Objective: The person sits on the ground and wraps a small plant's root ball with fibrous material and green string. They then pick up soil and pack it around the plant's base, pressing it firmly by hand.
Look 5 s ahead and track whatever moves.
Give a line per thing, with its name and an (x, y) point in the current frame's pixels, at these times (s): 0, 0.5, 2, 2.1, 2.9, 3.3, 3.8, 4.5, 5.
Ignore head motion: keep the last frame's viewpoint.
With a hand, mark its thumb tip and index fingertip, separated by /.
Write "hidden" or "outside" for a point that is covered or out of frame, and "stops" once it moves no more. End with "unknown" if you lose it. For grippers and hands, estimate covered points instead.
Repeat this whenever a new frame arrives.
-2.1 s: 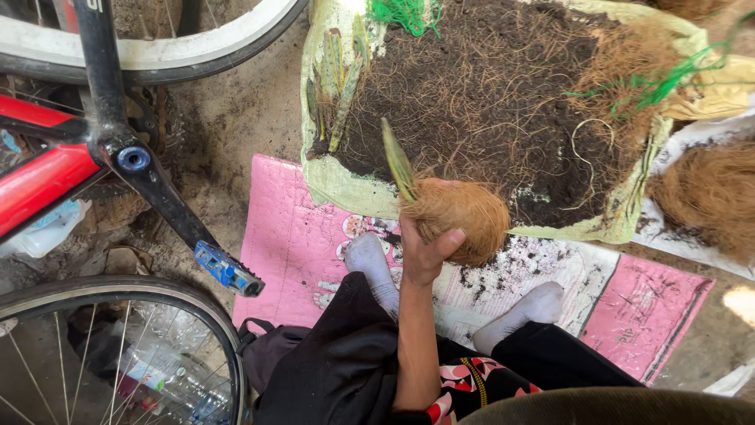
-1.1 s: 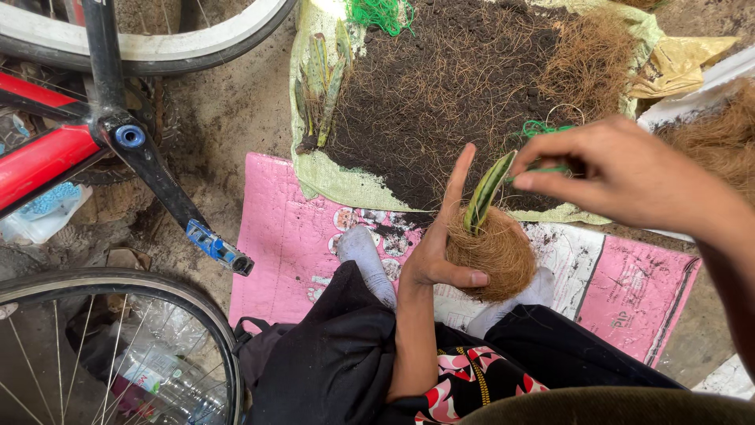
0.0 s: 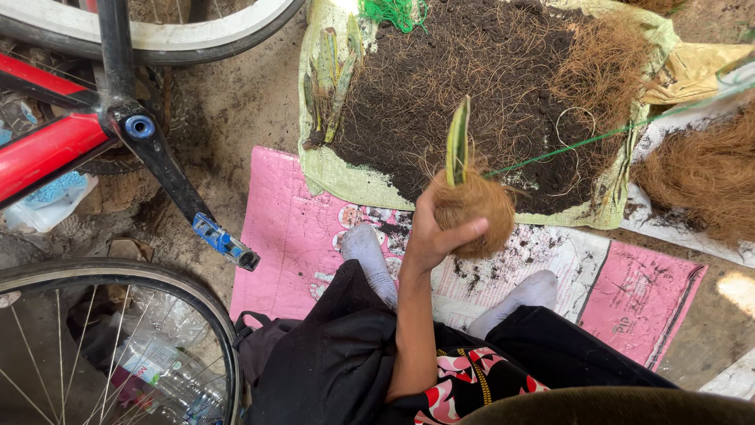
snake plant with coir-wrapped root ball: (473, 208) (420, 174) (453, 187) (459, 187) (443, 176) (471, 198) (481, 189) (457, 182) (453, 180)
green string: (602, 137) (450, 281) (506, 162) (513, 149) (471, 195) (486, 181) (529, 152) (583, 121) (577, 110)
left hand: (479, 224)/(472, 172) (376, 185)/(391, 161) (408, 172)/(440, 154) (424, 174)/(447, 157) (398, 169)/(424, 149) (445, 176)/(460, 155) (473, 183)/(475, 159) (447, 173)/(438, 158) (441, 167)/(442, 154)
right hand: (630, 156)/(634, 150) (491, 325)/(485, 320) (526, 144)/(527, 144) (534, 128)/(538, 126) (477, 239)/(471, 233) (508, 167)/(514, 159) (553, 141)/(573, 124) (621, 114)/(611, 103) (649, 87)/(648, 63)

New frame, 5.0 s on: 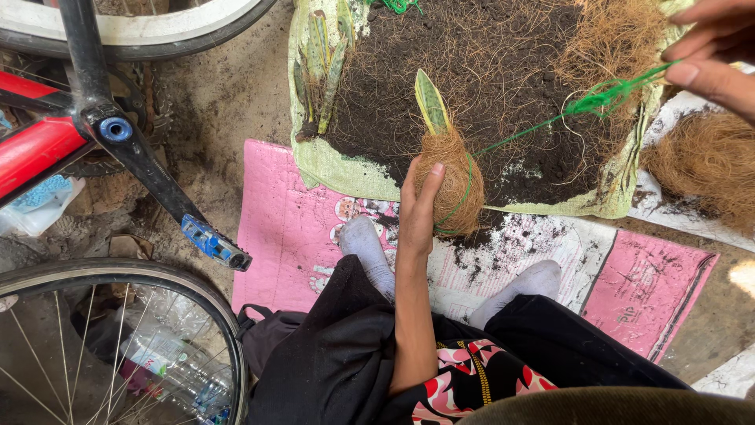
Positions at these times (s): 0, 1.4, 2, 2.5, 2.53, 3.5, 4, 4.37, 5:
snake plant with coir-wrapped root ball: (451, 178) (413, 174) (413, 174) (413, 171) (418, 171) (437, 237) (432, 235) (417, 225) (451, 249)
green string: (586, 104) (611, 96) (634, 113) (623, 124) (618, 117) (490, 190) (480, 201) (505, 159) (496, 194)
left hand: (438, 166)/(440, 151) (395, 161)/(390, 155) (392, 161)/(384, 159) (393, 162)/(392, 150) (396, 162)/(395, 147) (388, 237)/(487, 205) (383, 233)/(476, 197) (372, 224)/(440, 185) (405, 234)/(506, 230)
right hand: (666, 79)/(666, 52) (694, 95)/(708, 104) (707, 68)/(712, 75) (670, 54)/(665, 59) (660, 57)/(655, 62) (550, 98)/(529, 92) (504, 195)/(500, 184) (546, 153)/(542, 159) (519, 157)/(513, 160)

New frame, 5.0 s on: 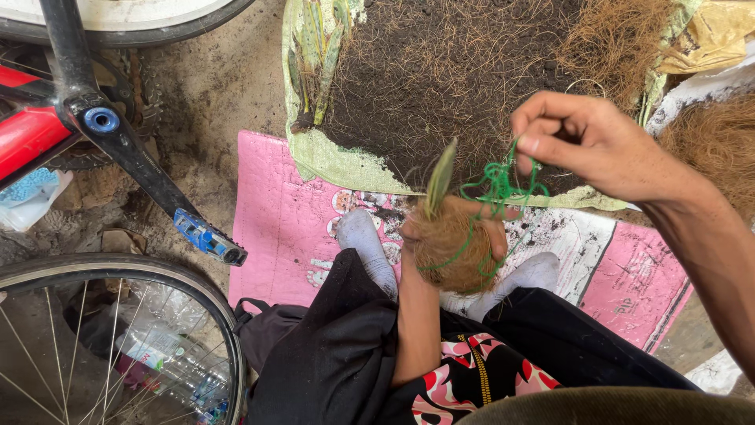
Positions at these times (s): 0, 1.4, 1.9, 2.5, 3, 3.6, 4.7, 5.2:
snake plant with coir-wrapped root ball: (452, 242) (393, 264) (398, 249) (376, 182) (375, 182) (428, 216) (480, 188) (449, 169)
green string: (498, 185) (593, 128) (571, 136) (560, 79) (549, 104) (522, 94) (585, 78) (564, 132)
left hand: (405, 227)/(508, 221) (365, 239)/(422, 277) (347, 224)/(422, 250) (342, 191)/(357, 155) (339, 188)/(353, 157) (386, 196)/(440, 190) (471, 177)/(473, 150) (414, 161)/(427, 144)
right hand: (522, 146)/(516, 149) (736, 14)/outside (709, 47)/outside (654, 84)/(657, 12) (618, 138)/(622, 78) (472, 197)/(446, 167) (508, 140)/(498, 150) (465, 230)/(471, 223)

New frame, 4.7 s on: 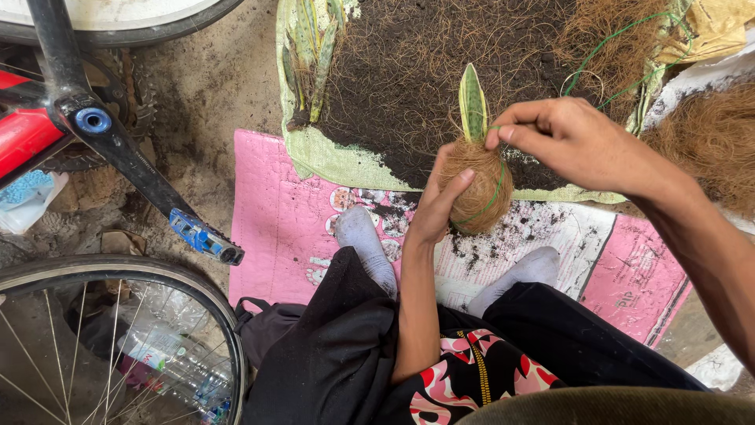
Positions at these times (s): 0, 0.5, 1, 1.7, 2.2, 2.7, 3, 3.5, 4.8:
snake plant with coir-wrapped root ball: (478, 183) (446, 165) (434, 157) (436, 151) (465, 184) (466, 177) (464, 161) (443, 158) (461, 177)
green string: (584, 68) (562, 125) (572, 130) (578, 123) (582, 113) (556, 119) (533, 134) (511, 150) (490, 155)
left hand: (468, 172)/(470, 145) (410, 157)/(423, 139) (395, 160)/(411, 137) (384, 164)/(411, 141) (420, 164)/(456, 148) (449, 154)/(444, 135) (435, 154)/(429, 139) (390, 164)/(399, 151) (446, 164)/(430, 143)
right hand: (505, 134)/(495, 144) (462, 227)/(468, 220) (465, 216)/(460, 221) (478, 196)/(471, 209) (498, 121)/(507, 142) (472, 155)/(478, 156) (465, 186)/(474, 185) (477, 208)/(487, 213) (476, 158)/(484, 164)

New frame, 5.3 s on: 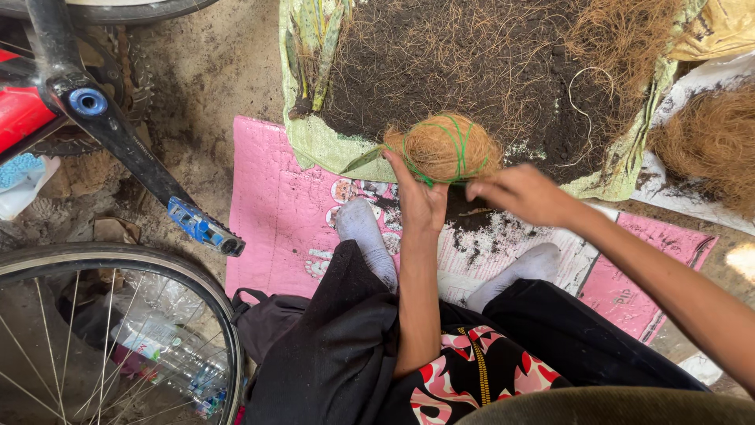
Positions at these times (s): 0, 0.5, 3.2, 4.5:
snake plant with coir-wrapped root ball: (444, 148) (457, 171) hidden hidden
green string: (458, 159) (474, 171) hidden hidden
snake plant cutting: (326, 61) (326, 61) (326, 61) (349, 91)
left hand: (385, 157)/(406, 136) (418, 154)/(415, 149) (387, 127)/(396, 119) (356, 148)/(347, 135)
right hand: (480, 189)/(470, 191) (493, 143)/(499, 148) (419, 3)/outside (370, 143)/(379, 123)

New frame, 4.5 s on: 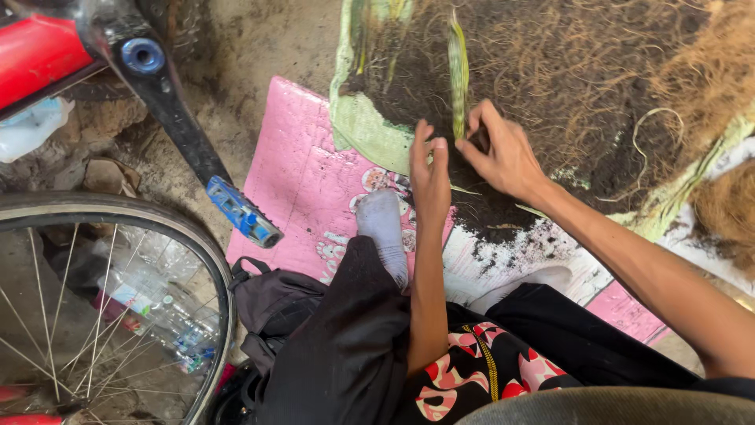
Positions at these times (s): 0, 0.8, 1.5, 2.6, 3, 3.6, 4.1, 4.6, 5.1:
snake plant cutting: (459, 80) (697, 179) (671, 153) (617, 92) (560, 63) (516, 62) (519, 67) (533, 76) (527, 91)
clump of dark soil: hidden hidden (696, 202) (630, 155) (595, 129) (537, 150) (545, 151) (645, 126) (571, 169)
left hand: (439, 142)/(430, 123) (666, 209)/(672, 183) (654, 179)/(644, 158) (614, 136)/(617, 130) (571, 121)/(565, 105) (545, 113)/(541, 97) (529, 107)/(544, 93) (534, 121)/(552, 105) (545, 135)/(565, 130)
right hand: (460, 144)/(478, 126) (512, 173)/(549, 139) (704, 210)/(731, 187) (675, 154)/(662, 145) (626, 133)/(632, 127) (542, 76)/(602, 31) (553, 157)/(567, 127) (614, 143)/(653, 107) (578, 175)/(585, 143)

